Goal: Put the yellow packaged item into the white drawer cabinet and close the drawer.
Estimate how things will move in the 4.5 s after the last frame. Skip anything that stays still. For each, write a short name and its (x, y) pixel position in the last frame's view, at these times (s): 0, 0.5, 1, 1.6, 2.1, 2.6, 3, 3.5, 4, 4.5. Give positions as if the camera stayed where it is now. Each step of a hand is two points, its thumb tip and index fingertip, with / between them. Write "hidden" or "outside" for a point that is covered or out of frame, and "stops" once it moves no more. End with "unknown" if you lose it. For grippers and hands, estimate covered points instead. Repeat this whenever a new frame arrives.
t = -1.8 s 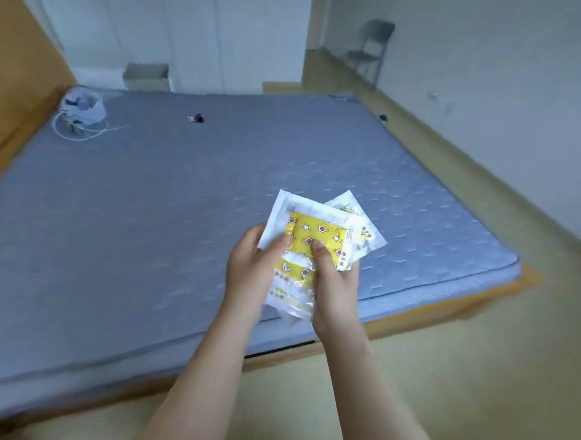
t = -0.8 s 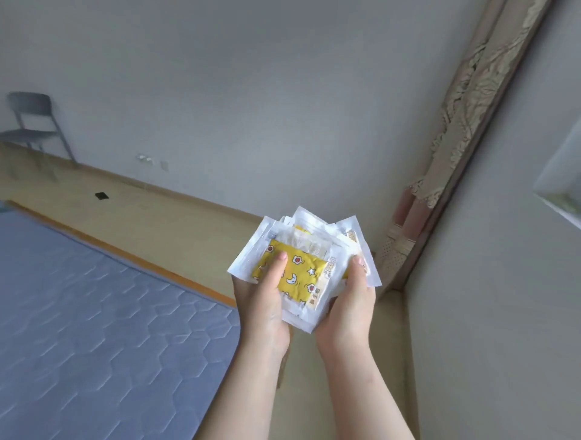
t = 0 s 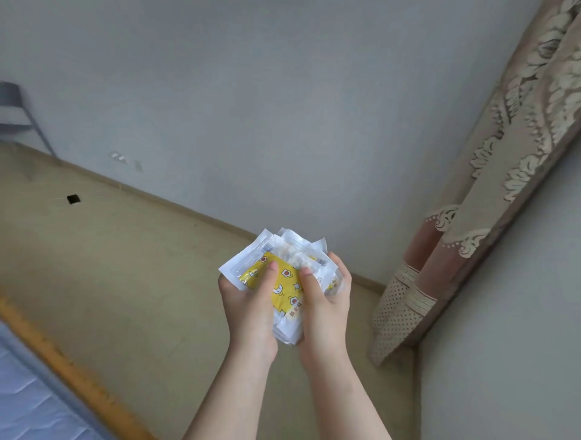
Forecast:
stack of yellow and white packets: (280, 279) (236, 165) (183, 142) (76, 124) (30, 107) outside outside outside outside outside
left hand: (275, 262)/(258, 254) (233, 159)/(225, 155) (177, 137)/(168, 143) (66, 116)/(58, 120) (21, 100)/(16, 97) outside outside outside outside outside
right hand: (300, 266)/(321, 251) (246, 155)/(257, 146) (188, 133)/(196, 127) (76, 116)/(84, 111) (28, 101)/(36, 102) outside outside outside outside outside

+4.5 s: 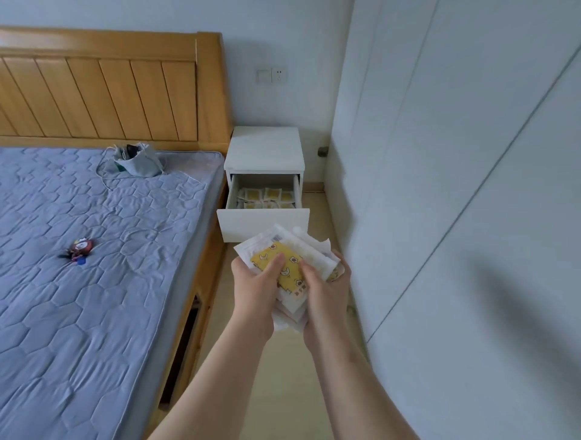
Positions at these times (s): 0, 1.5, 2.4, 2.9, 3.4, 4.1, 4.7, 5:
stack of yellow and white packets: (285, 267) (259, 189) (260, 193) (258, 191) (254, 190) (265, 194) (273, 189) (271, 187)
left hand: (282, 254)/(265, 250) (253, 187)/(253, 186) (254, 187)/(256, 190) (253, 183)/(253, 188) (251, 180)/(251, 183) (263, 187)/(263, 185) (264, 191)/(265, 187) (263, 172)/(261, 182)
right hand: (298, 264)/(315, 249) (263, 180)/(260, 182) (261, 188)/(260, 184) (260, 187)/(259, 183) (257, 187)/(257, 188) (266, 191)/(269, 188) (275, 188)/(274, 183) (272, 184)/(272, 178)

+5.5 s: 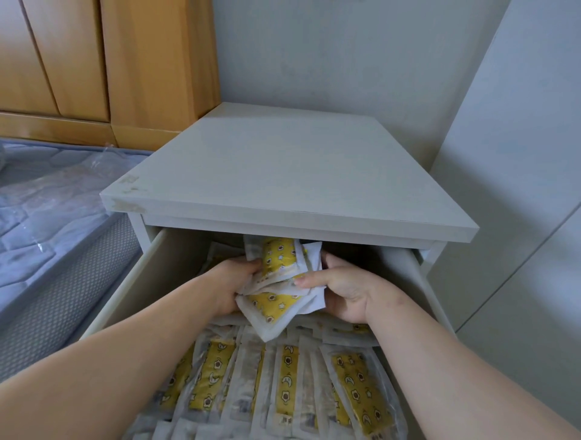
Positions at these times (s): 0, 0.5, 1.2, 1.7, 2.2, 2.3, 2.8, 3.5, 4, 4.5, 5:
stack of yellow and white packets: (280, 283) (292, 281) (288, 283) (308, 275) (311, 272) (307, 274) (308, 274) (294, 269) stops
left hand: (268, 261)/(274, 265) (246, 262)/(255, 260) (250, 274)/(253, 278) (259, 268)/(264, 276) (267, 261)/(268, 258) (266, 262)/(271, 258) (298, 286)/(309, 265) (307, 315)/(310, 272) (305, 304)/(300, 269) (276, 296)/(269, 268) (258, 312)/(265, 279)
right hand: (290, 288)/(284, 260) (309, 281)/(311, 272) (310, 271)/(316, 276) (330, 256)/(342, 252) (351, 270)/(353, 259) (352, 269)/(361, 252) (317, 289)/(323, 266) (324, 292)/(324, 276) (309, 297)/(317, 275) (304, 308)/(309, 283) (299, 304)/(309, 283)

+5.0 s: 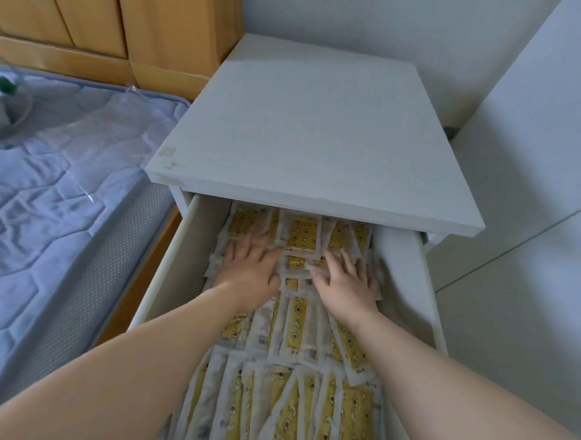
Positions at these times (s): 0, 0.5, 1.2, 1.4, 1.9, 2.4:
white cabinet drawer: (290, 318) (290, 318) (290, 318) (283, 346) (284, 332) (295, 270)
left hand: (277, 268)/(284, 239) (281, 326)/(281, 267) outside outside outside (239, 307)/(235, 310)
right hand: (312, 265)/(322, 245) (338, 320)/(350, 274) outside outside outside (376, 326)/(359, 324)

